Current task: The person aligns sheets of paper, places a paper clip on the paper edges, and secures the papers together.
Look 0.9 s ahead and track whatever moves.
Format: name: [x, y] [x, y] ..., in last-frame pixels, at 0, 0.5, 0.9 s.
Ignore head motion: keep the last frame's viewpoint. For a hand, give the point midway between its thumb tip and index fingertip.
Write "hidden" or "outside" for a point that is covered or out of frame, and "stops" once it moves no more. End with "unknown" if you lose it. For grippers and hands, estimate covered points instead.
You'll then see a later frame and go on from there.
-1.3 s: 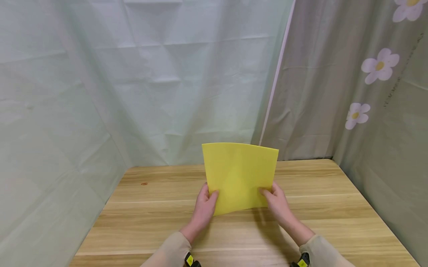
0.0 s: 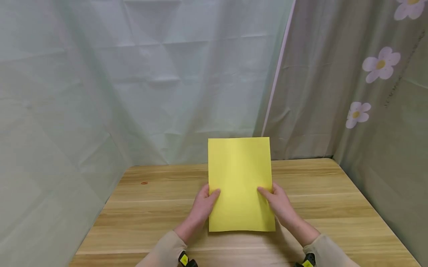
stack of yellow paper sheets: [241, 185] [242, 193] [242, 196]
left hand: [212, 187] [213, 193] [214, 198]
right hand: [252, 186] [252, 193] [253, 196]

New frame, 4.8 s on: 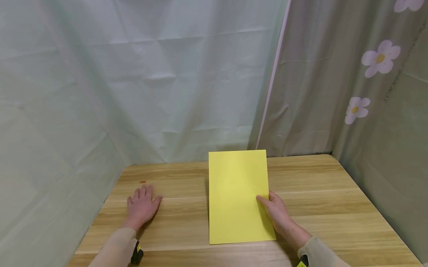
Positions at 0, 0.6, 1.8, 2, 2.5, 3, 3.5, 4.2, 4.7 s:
left hand: [148, 191] [141, 186] [143, 186] [143, 186] [151, 186] [162, 186] [172, 187] [185, 189] [185, 189]

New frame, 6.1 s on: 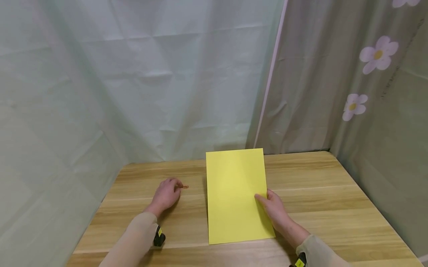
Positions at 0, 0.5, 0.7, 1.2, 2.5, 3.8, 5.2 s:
red paper clip: [185, 187] [186, 187] [186, 186] [187, 187] [186, 186] [185, 180] [195, 176]
left hand: [173, 189] [176, 188] [177, 188] [177, 188] [177, 189] [175, 181] [186, 176]

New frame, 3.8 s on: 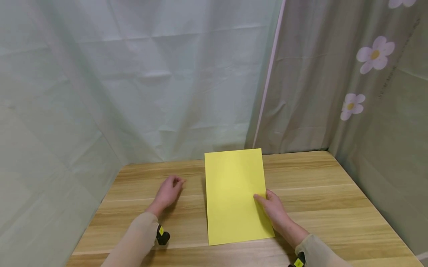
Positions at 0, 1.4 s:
red paper clip: [184, 180] [194, 176]
left hand: [174, 182] [186, 176]

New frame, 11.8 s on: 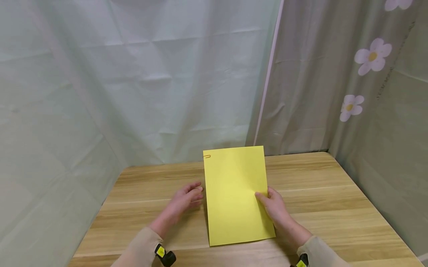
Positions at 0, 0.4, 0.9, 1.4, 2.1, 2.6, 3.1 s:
left hand: [194, 187] [201, 196] [208, 201] [212, 204] [212, 206] [208, 204] [207, 205]

